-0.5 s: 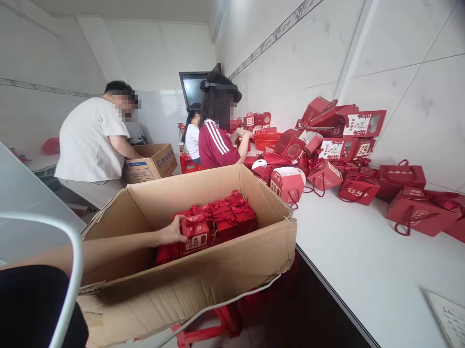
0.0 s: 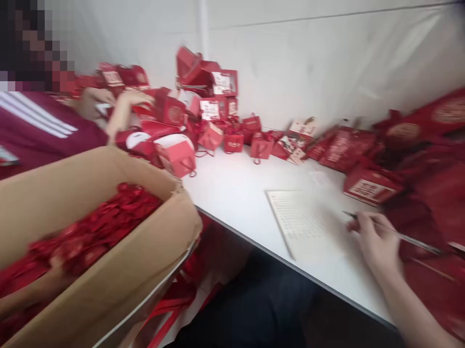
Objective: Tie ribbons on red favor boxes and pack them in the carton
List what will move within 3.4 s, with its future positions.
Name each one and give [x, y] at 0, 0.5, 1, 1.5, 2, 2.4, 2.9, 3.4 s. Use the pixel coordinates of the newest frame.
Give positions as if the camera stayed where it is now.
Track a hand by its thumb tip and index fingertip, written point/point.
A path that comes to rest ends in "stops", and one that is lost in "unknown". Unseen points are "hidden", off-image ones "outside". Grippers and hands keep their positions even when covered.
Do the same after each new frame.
red favor box with double-happiness label: [445, 198] [445, 198] [445, 198] [445, 198] [445, 198] [445, 198] [445, 198] outside
pen with black cap: [392, 233] [379, 233] [386, 241] [377, 233] [379, 234] [393, 243] [329, 226] [329, 226]
lined notepad with handwriting: [305, 224] [305, 224] [298, 223] [301, 222] [302, 223] [301, 216] stops
right hand: [355, 209]/[352, 216] [344, 214]/[351, 222] [346, 218]/[356, 234] [341, 222]/[352, 236] [346, 224]/[354, 236] [369, 215]/[373, 219] [410, 246]/[427, 237] outside

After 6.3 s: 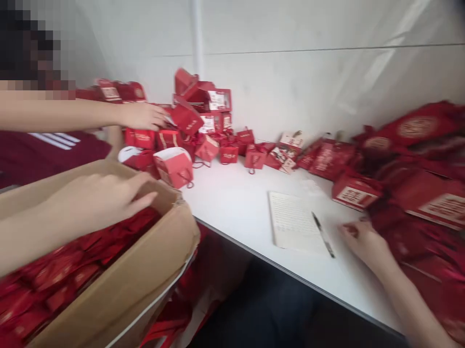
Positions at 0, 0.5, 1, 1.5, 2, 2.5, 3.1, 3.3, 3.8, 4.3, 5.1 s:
orange-red hexagonal box with gold cord: [436, 295] [436, 295] [436, 295] [436, 295] [436, 295] [436, 295] [436, 295] outside [375, 257] [320, 236] [298, 224]
pen with black cap: [323, 235] [328, 233] [339, 211] [330, 228] [324, 226] [331, 226] [455, 335] outside [405, 300] [380, 336] [429, 291]
lined notepad with handwriting: [296, 221] [296, 221] [298, 219] [298, 214] [298, 213] [297, 212] [286, 201] stops
left hand: [181, 175]/[177, 174] [292, 213]/[295, 209] [282, 220]/[295, 213] [288, 225]/[298, 210] unknown
right hand: [341, 224]/[345, 231] [326, 223]/[319, 213] [333, 207]/[336, 213] [298, 218]/[308, 230] [300, 222]/[310, 231] [307, 217]/[315, 229] [442, 297]/[464, 297] outside [371, 269]/[426, 284] [360, 284]/[371, 292] [386, 233]/[358, 231]

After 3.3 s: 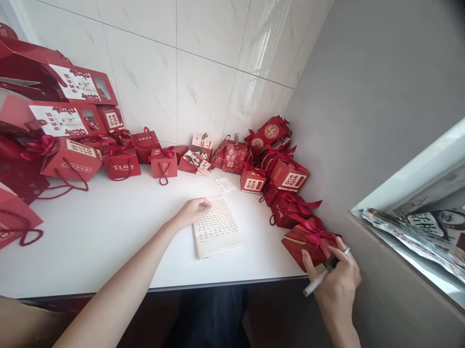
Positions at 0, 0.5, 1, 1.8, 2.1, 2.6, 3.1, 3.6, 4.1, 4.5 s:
orange-red hexagonal box with gold cord: [311, 247] [270, 234] [235, 237] [209, 246] [226, 262] [237, 251] [241, 254] [240, 260] [237, 261] [234, 259]
pen with black cap: [325, 273] [287, 260] [281, 306] [290, 253] [268, 283] [224, 307] [243, 327] [239, 345] [280, 281] [288, 258]
left hand: [208, 209]/[211, 209] [242, 239]/[243, 224] [249, 251]/[218, 226] [190, 245]/[210, 191] [208, 263]/[223, 232] [221, 230]/[226, 228] [237, 246]/[239, 246] [238, 245]/[236, 252] [240, 245]/[234, 249] [231, 235]/[226, 230]
right hand: [310, 251]/[325, 247] [269, 248]/[293, 240] [265, 269]/[272, 269] [268, 221]/[255, 224] [255, 256]/[252, 253] [221, 278]/[208, 278] [231, 286]/[228, 293] [226, 302]/[222, 320] [264, 252]/[272, 261] [269, 236]/[274, 239]

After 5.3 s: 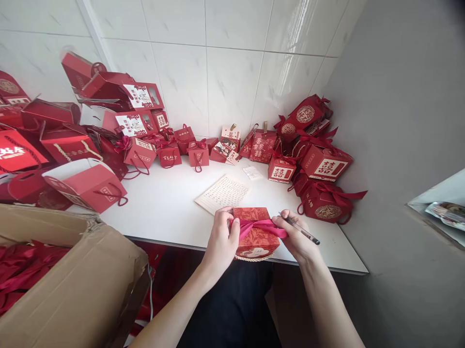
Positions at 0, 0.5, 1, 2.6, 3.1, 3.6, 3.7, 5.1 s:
orange-red hexagonal box with gold cord: [254, 233] [254, 234] [264, 226] hidden hidden hidden hidden hidden
pen with black cap: [299, 229] [312, 232] [292, 246] hidden hidden [276, 219] [270, 215] [252, 196]
lined notepad with handwriting: [222, 195] [222, 195] [222, 195] [222, 195] [222, 195] [222, 195] [222, 195] [232, 193]
left hand: [235, 218]/[234, 224] [238, 220]/[233, 217] [257, 252]/[263, 256] unknown
right hand: [274, 219]/[285, 220] [292, 225]/[294, 217] [267, 247]/[289, 235] unknown

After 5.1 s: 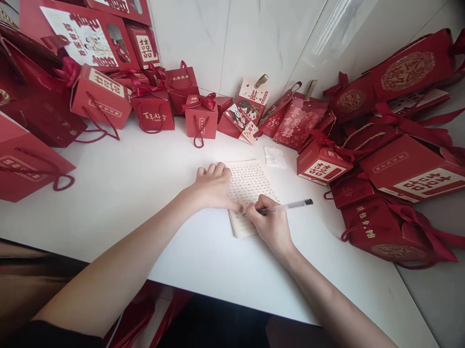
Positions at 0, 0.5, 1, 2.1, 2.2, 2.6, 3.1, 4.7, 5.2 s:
red favor box with double-happiness label: [414, 174] [414, 174] [414, 174] [394, 162] [397, 160] [293, 180] [264, 197] hidden hidden
pen with black cap: [282, 208] [283, 206] [310, 191] [412, 174] [418, 172] [334, 218] [322, 211] hidden hidden
lined notepad with handwriting: [249, 196] [250, 196] [254, 200] [259, 223] stops
left hand: [240, 207]/[229, 181] [237, 206]/[229, 183] [237, 212]/[229, 183] [229, 172]/[222, 178] [228, 172]/[222, 178] [251, 199]/[251, 151] [260, 221]/[256, 151] unknown
right hand: [252, 206]/[265, 216] [253, 206]/[267, 216] [300, 180]/[295, 182] [409, 159]/[454, 157] [411, 159]/outside [314, 220]/[375, 204] [317, 185]/[306, 191] unknown

